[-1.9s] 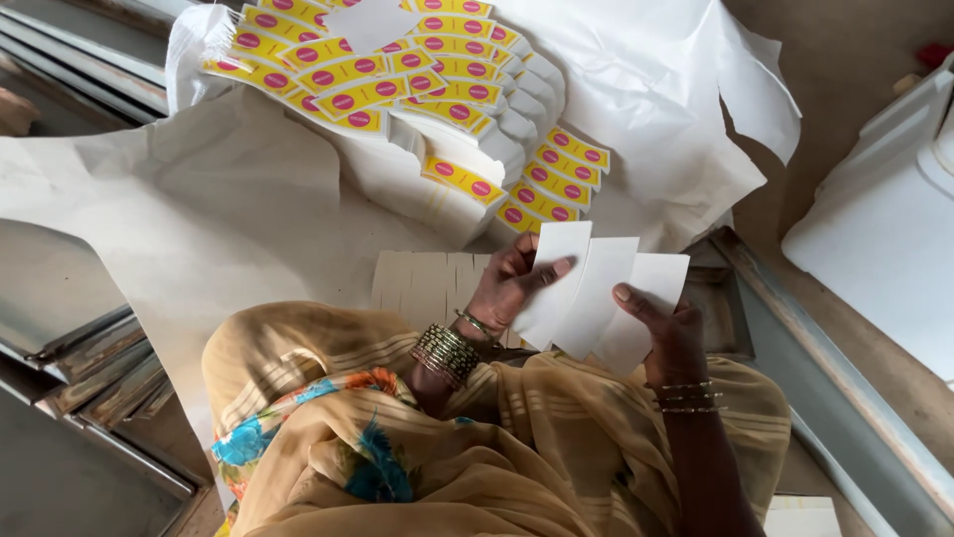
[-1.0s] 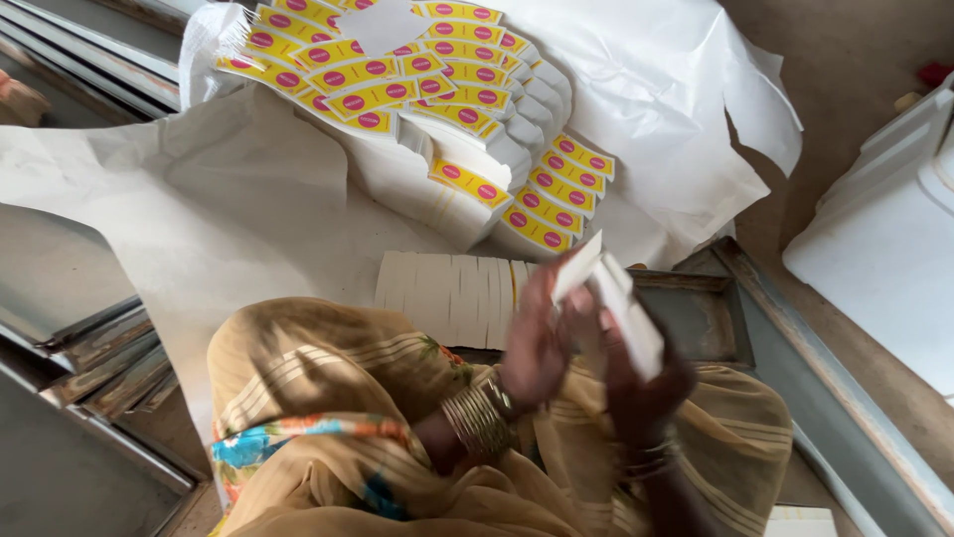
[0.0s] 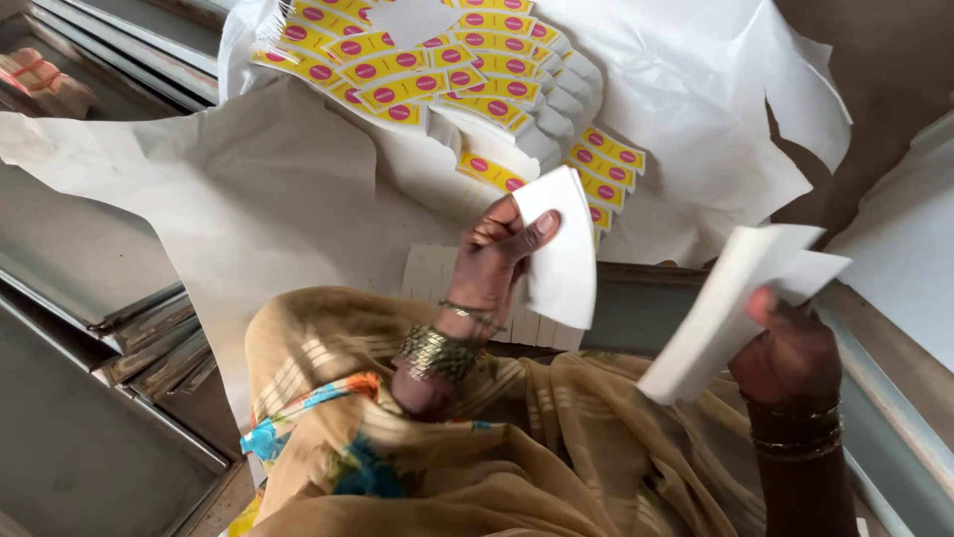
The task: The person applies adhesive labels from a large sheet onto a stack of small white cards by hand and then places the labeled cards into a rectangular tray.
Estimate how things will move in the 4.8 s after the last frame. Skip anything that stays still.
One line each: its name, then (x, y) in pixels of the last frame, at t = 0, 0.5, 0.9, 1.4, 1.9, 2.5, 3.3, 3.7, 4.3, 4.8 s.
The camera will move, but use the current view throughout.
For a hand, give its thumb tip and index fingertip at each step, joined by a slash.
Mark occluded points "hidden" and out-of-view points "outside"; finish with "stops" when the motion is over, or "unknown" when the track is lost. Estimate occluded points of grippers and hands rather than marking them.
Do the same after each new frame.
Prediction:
bundle of curved paper cards: (723, 306) (613, 287) (585, 271) (608, 303) (592, 280) (557, 295) (645, 329) (698, 285) (674, 261) (667, 287)
left hand: (549, 229)/(554, 214) (576, 249)/(582, 245) (579, 275)/(571, 254) (581, 266)/(592, 252) (555, 257)/(553, 252) (549, 250)/(564, 254) (662, 239)/(673, 282) (678, 313)/(679, 272) (645, 298)/(647, 263) (645, 303)/(649, 263)
right hand: (770, 311)/(760, 278) (615, 266)/(613, 254) (571, 300)/(623, 266) (647, 284)/(630, 268) (611, 259)/(602, 256) (596, 296)/(605, 230) (671, 335)/(669, 301) (690, 309)/(701, 273) (675, 279)/(686, 223) (672, 312)/(670, 263)

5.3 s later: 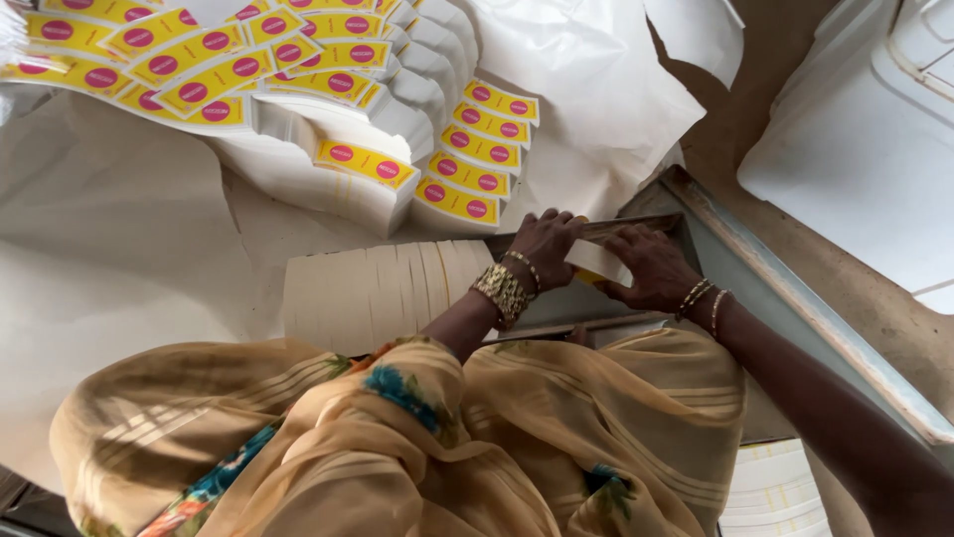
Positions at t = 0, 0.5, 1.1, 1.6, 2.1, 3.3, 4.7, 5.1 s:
bundle of curved paper cards: (596, 261) (574, 266) (520, 294) (511, 285) (518, 282) (528, 294) stops
bundle of curved paper cards: hidden hidden hidden hidden hidden (488, 176) (488, 176) (474, 194)
left hand: (571, 272)/(577, 234) (533, 285)/(528, 274) (492, 277)/(479, 236) (501, 281)/(494, 234) (518, 314)/(501, 268) (521, 322)/(495, 324) (471, 285)/(448, 292) (442, 214)/(423, 223)
right hand: (598, 288)/(599, 240) (583, 295)/(598, 266) (515, 296)/(542, 273) (505, 305)/(503, 290) (530, 293)/(530, 286) (555, 217)/(560, 208) (488, 243)/(494, 195) (486, 215)/(481, 199)

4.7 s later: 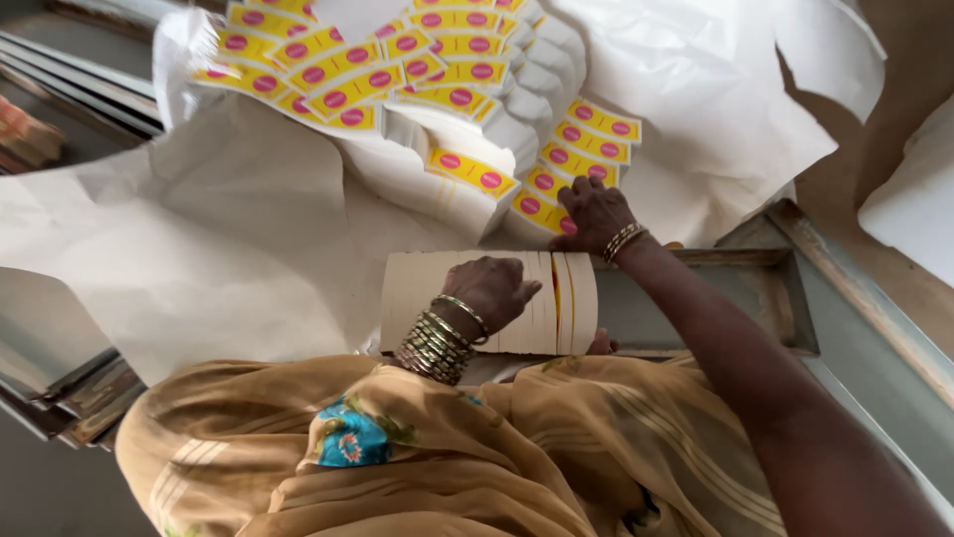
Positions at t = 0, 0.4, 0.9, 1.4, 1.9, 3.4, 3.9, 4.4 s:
bundle of curved paper cards: (549, 186) (544, 199) (545, 204) (561, 188) (566, 197) (559, 200) (558, 209) (712, 272)
left hand: (533, 283)/(510, 289) (513, 214)/(494, 221) (546, 128)/(536, 85) (548, 162)/(541, 83) (542, 168)/(539, 92) (547, 179)/(548, 90) (545, 178)/(547, 90) (615, 219)/(571, 161)
right hand: (553, 247)/(565, 202) (555, 220)/(551, 204) (555, 201)/(554, 195) (559, 217)/(557, 208) (553, 216)/(555, 206) (570, 230)/(571, 219) (583, 227)/(583, 220) (707, 286)/(706, 293)

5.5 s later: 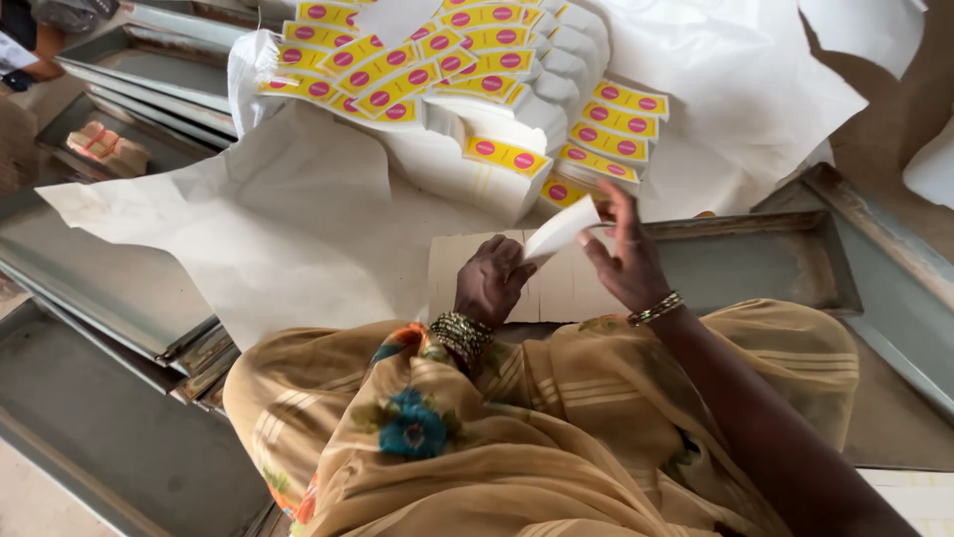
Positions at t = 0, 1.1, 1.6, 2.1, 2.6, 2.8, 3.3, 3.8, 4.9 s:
bundle of curved paper cards: (560, 231) (635, 232) (606, 250) (598, 258) (594, 257) (604, 251) stops
left hand: (532, 272)/(520, 263) (621, 271)/(612, 270) (609, 247)/(603, 203) (603, 235)/(596, 205) (595, 248)/(575, 200) (558, 208)/(538, 175) (521, 158)/(507, 141) (556, 112)/(542, 80) (557, 118)/(540, 83)
right hand: (580, 237)/(595, 191) (632, 247)/(655, 246) (608, 265)/(620, 273) (605, 281)/(610, 285) (614, 280)/(625, 277) (623, 187)/(632, 183) (595, 182)/(595, 159) (575, 154)/(575, 150) (592, 182)/(593, 175)

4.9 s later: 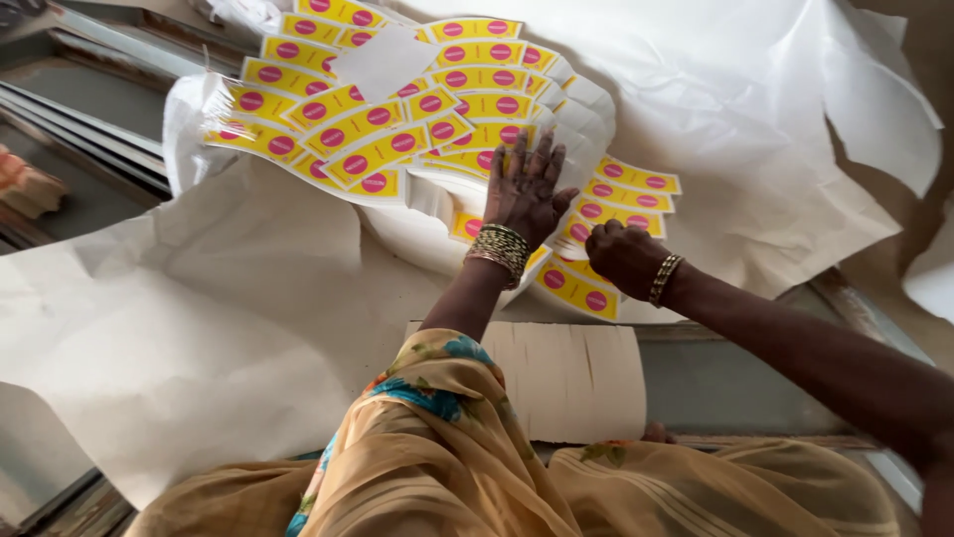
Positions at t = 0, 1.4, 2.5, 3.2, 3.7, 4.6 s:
bundle of curved paper cards: (599, 239) (543, 377) (646, 349) (629, 368) (657, 384) (657, 384)
bundle of curved paper cards: hidden (633, 203) (633, 203) (633, 203) (633, 203) (611, 201)
left hand: (573, 190)/(557, 143) (522, 383)/(518, 355) (576, 414)/(565, 375) (536, 367)/(530, 347) (528, 351)/(522, 332) (582, 176)/(583, 135)
right hand: (602, 260)/(603, 252) (550, 402)/(557, 363) (645, 332)/(665, 347) (624, 370)/(645, 378) (622, 255)/(630, 197) (619, 219)/(612, 200)

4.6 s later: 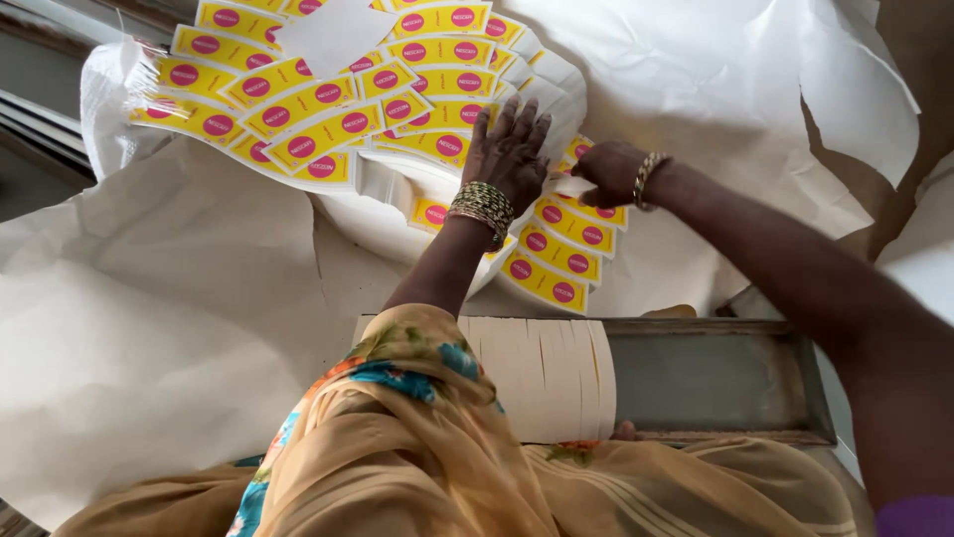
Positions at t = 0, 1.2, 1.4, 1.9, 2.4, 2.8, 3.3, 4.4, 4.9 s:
bundle of curved paper cards: (578, 185) (586, 176) (586, 176) (586, 176) (586, 176) (586, 176) (594, 179) (586, 185) (662, 122)
large stack of yellow printed cards: (365, 116) (365, 116) (363, 88) (382, 84) (370, 84) (369, 98) stops
left hand: (548, 159)/(548, 115) (549, 246)/(566, 217) (566, 248)/(574, 224) (542, 245)/(558, 220) (542, 250)/(538, 229) (558, 217)/(568, 199) (566, 144)/(562, 93) (569, 151)/(562, 89) (575, 128)/(558, 86)
right hand: (588, 204)/(581, 184) (617, 77)/(587, 86) (609, 67)/(592, 72) (605, 71)/(585, 101) (614, 64)/(588, 99) (569, 216)/(590, 184) (567, 188)/(567, 182) (578, 203)/(580, 181) (652, 129)/(673, 88)

